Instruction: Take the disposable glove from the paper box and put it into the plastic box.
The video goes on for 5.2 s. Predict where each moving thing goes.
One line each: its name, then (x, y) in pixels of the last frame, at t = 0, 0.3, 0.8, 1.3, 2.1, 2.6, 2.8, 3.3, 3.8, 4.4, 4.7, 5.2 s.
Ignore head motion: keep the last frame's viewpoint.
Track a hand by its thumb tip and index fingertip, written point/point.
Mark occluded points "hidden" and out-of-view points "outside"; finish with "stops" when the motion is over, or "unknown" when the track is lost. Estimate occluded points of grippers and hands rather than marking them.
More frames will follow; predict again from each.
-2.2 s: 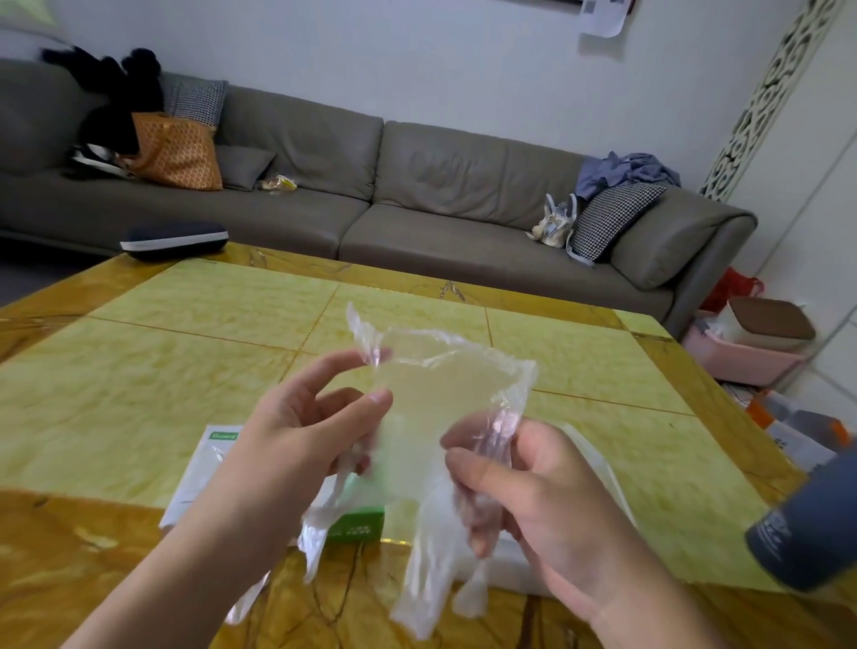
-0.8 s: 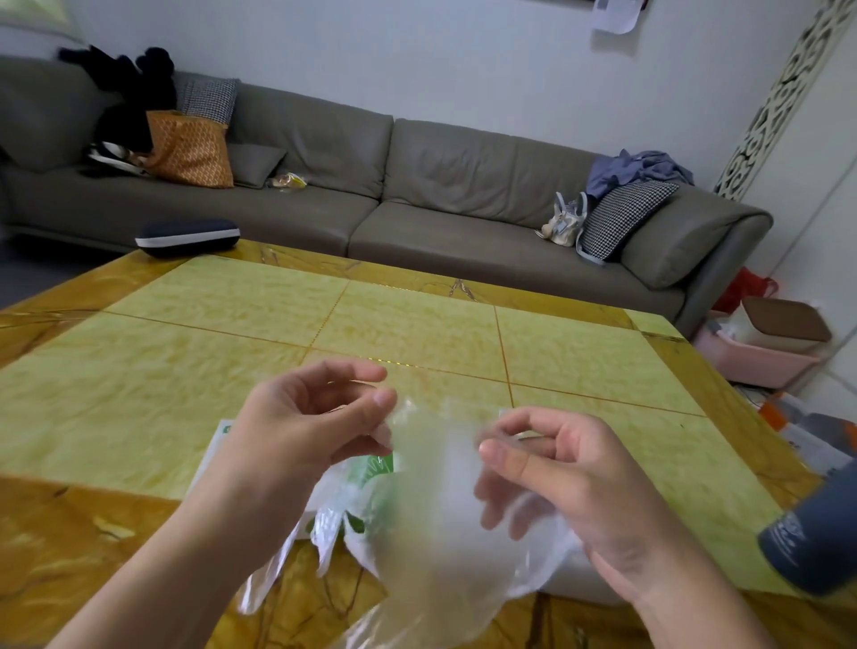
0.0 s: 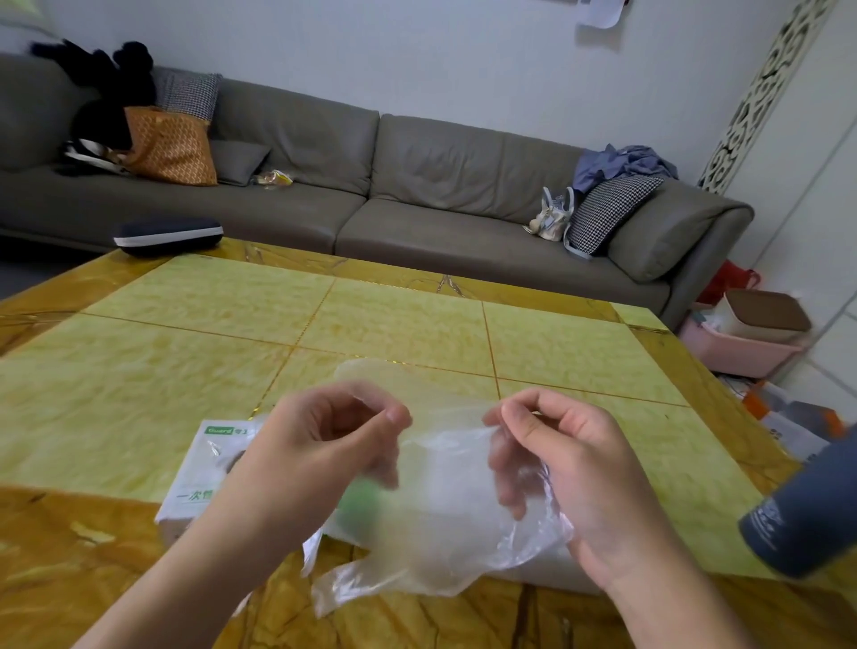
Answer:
clear disposable glove: (435, 495) (422, 495) (424, 496) (446, 481) (476, 455) (463, 432) (461, 423) (463, 418) (472, 415) (520, 470) (507, 482) (490, 491)
left hand: (398, 412)/(401, 433) (393, 405)/(396, 422) (398, 412)/(401, 430) (357, 433)/(365, 413) (413, 477)/(421, 434) (379, 407)/(372, 385) (364, 402)/(370, 361) (346, 376)/(351, 352) (368, 364)/(371, 338) (570, 460)/(568, 427) (563, 521)/(539, 455) (546, 534)/(532, 483)
right hand: (506, 411)/(491, 434) (486, 426)/(485, 438) (500, 415)/(488, 439) (540, 393)/(520, 418) (565, 390)/(542, 414) (571, 391)/(547, 410) (568, 392)/(546, 412) (576, 392)/(549, 410) (605, 384)/(577, 400) (597, 430)/(591, 463) (607, 438)/(619, 466) (551, 498)/(548, 485)

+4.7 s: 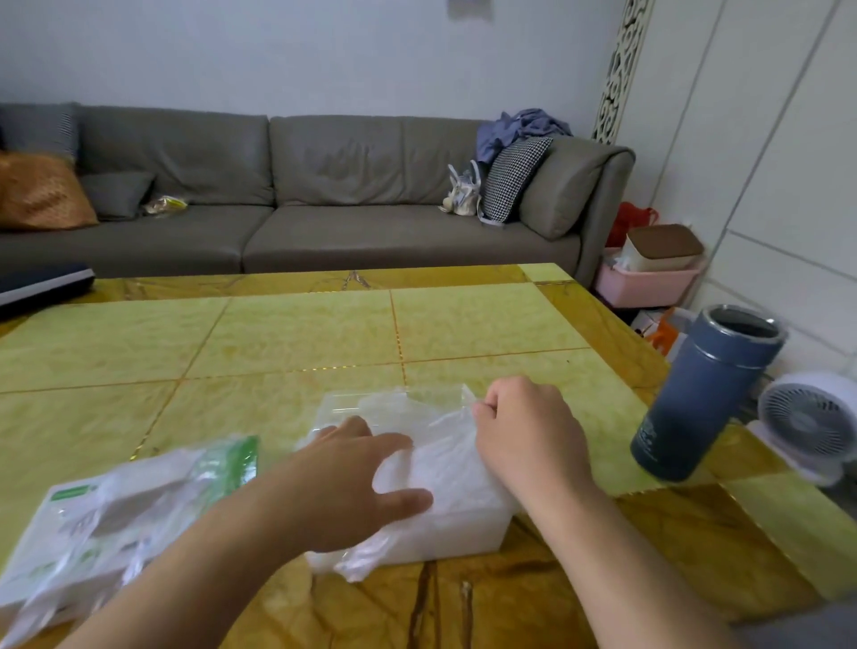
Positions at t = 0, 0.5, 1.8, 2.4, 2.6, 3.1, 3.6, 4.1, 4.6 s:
clear disposable glove: (428, 462) (413, 476) (411, 494) (425, 487) (433, 478) (433, 478) (433, 478) hidden hidden
clear disposable glove: (141, 515) (141, 515) (141, 515) (141, 515) (141, 515) (110, 480) (93, 459) (240, 551) (267, 501)
left hand: (433, 492)/(419, 431) (428, 508)/(420, 461) (357, 516)/(370, 419) (362, 495)/(372, 504) (329, 519)/(349, 478) (224, 476)/(192, 479) (144, 413)/(176, 413) (242, 455)/(266, 479) (180, 410)/(217, 432)
right hand: (481, 399)/(494, 423) (425, 472)/(428, 459) (447, 513)/(425, 452) (461, 493)/(427, 463) (455, 472)/(428, 473) (422, 444)/(400, 459) (289, 414)/(308, 364) (337, 411)/(338, 417) (386, 387)/(391, 408)

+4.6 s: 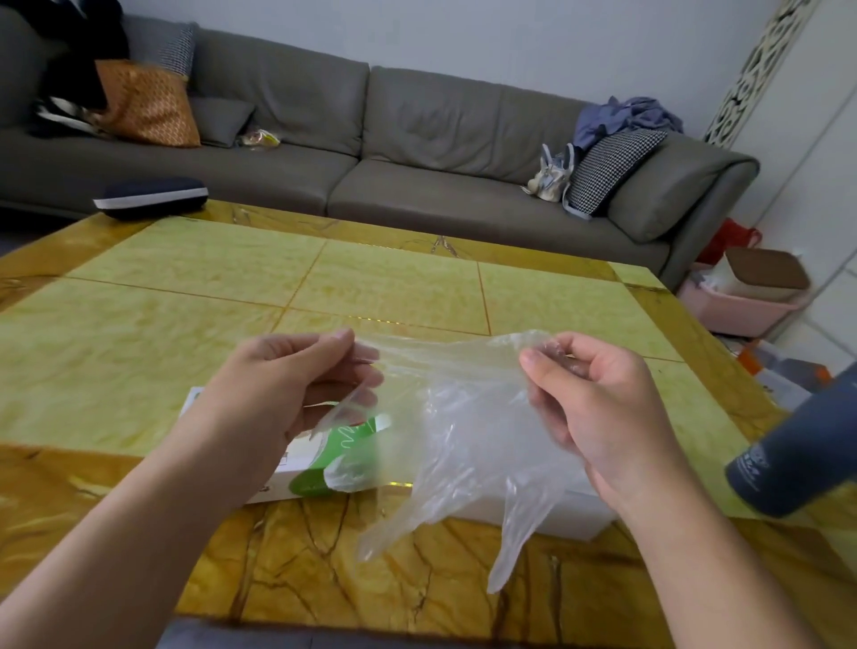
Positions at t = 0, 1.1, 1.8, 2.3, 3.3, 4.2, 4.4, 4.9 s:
clear disposable glove: (455, 435) (463, 356) (492, 384) (525, 386) (559, 443) (512, 423) (516, 420) (518, 410)
left hand: (350, 335)/(377, 363) (508, 410)/(501, 413) (477, 443)/(475, 435) (423, 359)/(438, 387) (520, 460)/(509, 431) (555, 514)/(513, 472) (562, 509)/(518, 466) (522, 462)/(532, 418)
right hand: (530, 356)/(534, 376) (568, 329)/(561, 348) (571, 326)/(564, 347) (617, 344)/(605, 369) (596, 418)/(594, 372) (529, 482)/(520, 429) (521, 485)/(519, 430) (543, 470)/(516, 435)

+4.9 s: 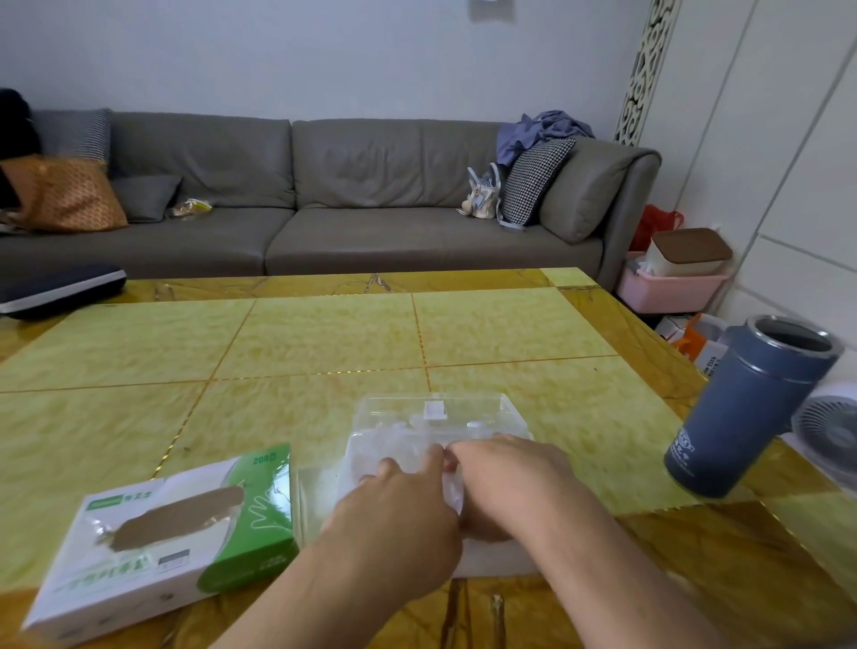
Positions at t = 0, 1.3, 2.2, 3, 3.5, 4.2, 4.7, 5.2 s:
clear disposable glove: (415, 455) (414, 495) (330, 498) (330, 498) (330, 498) (330, 498) hidden hidden
clear disposable glove: hidden hidden hidden (166, 461) (202, 457) (212, 435) (275, 499) (283, 499)
white and green paper glove box: (171, 535) (171, 535) (171, 535) (184, 545) (184, 536) (130, 558) stops
left hand: (440, 504)/(450, 453) (370, 512)/(413, 463) (232, 505)/(199, 564) (136, 433)/(143, 446) (174, 432)/(180, 436) (194, 427)/(194, 402) (195, 450)/(230, 400) (210, 426)/(230, 441)
right hand: (469, 505)/(443, 472) (459, 460)/(451, 454) (349, 507)/(311, 499) (297, 618)/(267, 579) (267, 600)/(261, 593) (230, 465)/(283, 421) (340, 427)/(316, 415) (303, 434)/(321, 443)

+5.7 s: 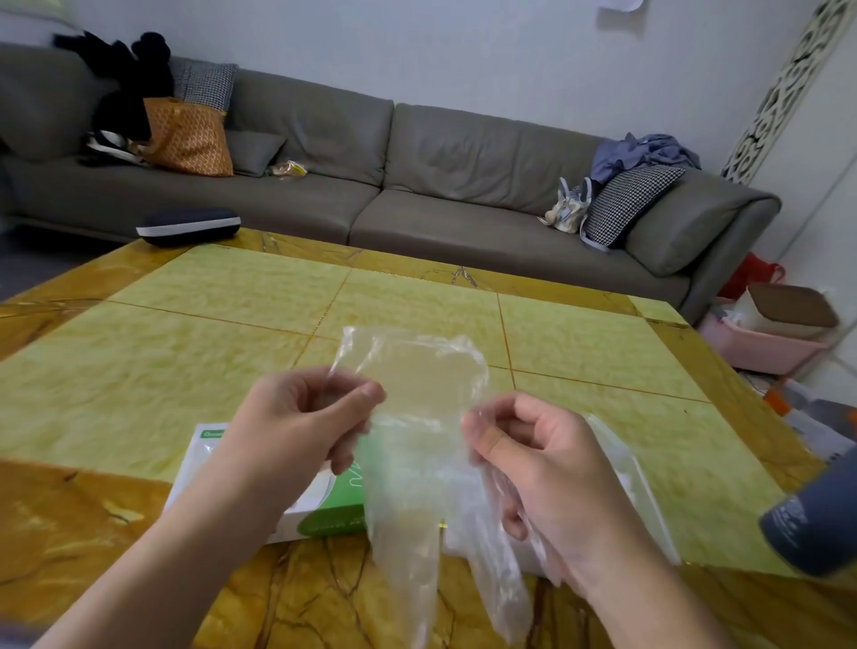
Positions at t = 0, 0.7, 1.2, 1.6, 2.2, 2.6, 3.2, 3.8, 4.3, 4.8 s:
clear disposable glove: (428, 462) (463, 486) (479, 462) (490, 443) (472, 457) (472, 449) (546, 439) (576, 478) (576, 482) (573, 487)
left hand: (378, 388)/(382, 401) (421, 410)/(416, 424) (433, 449)/(412, 458) (422, 470)/(418, 438) (384, 391)/(375, 407) (435, 443)/(431, 448) (462, 371)/(463, 365) (579, 503)/(554, 435) (550, 521)/(543, 452) (521, 512)/(541, 458)
right hand: (466, 425)/(473, 439) (468, 419)/(463, 424) (528, 396)/(516, 402) (546, 385)/(533, 392) (532, 394)/(520, 401) (525, 398)/(517, 408) (628, 427)/(624, 446) (627, 448)/(638, 471) (640, 454)/(656, 478) (627, 456)/(647, 415)

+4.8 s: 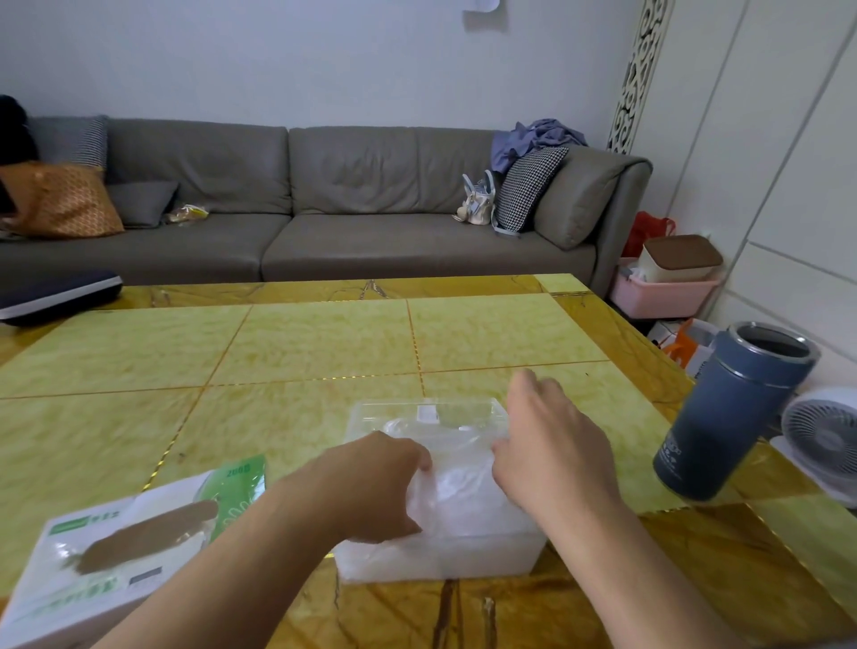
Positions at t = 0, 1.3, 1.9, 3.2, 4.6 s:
clear disposable glove: (455, 482) (443, 494) (440, 506) (375, 496) (375, 496)
left hand: (414, 520)/(434, 459) (432, 507)/(440, 469) (385, 521)/(402, 462) (207, 536)/(171, 596) (20, 404)/(41, 395)
right hand: (502, 437)/(512, 393) (473, 523)/(449, 491) (484, 527)/(443, 473) (226, 582)/(217, 570) (222, 590)/(208, 597)

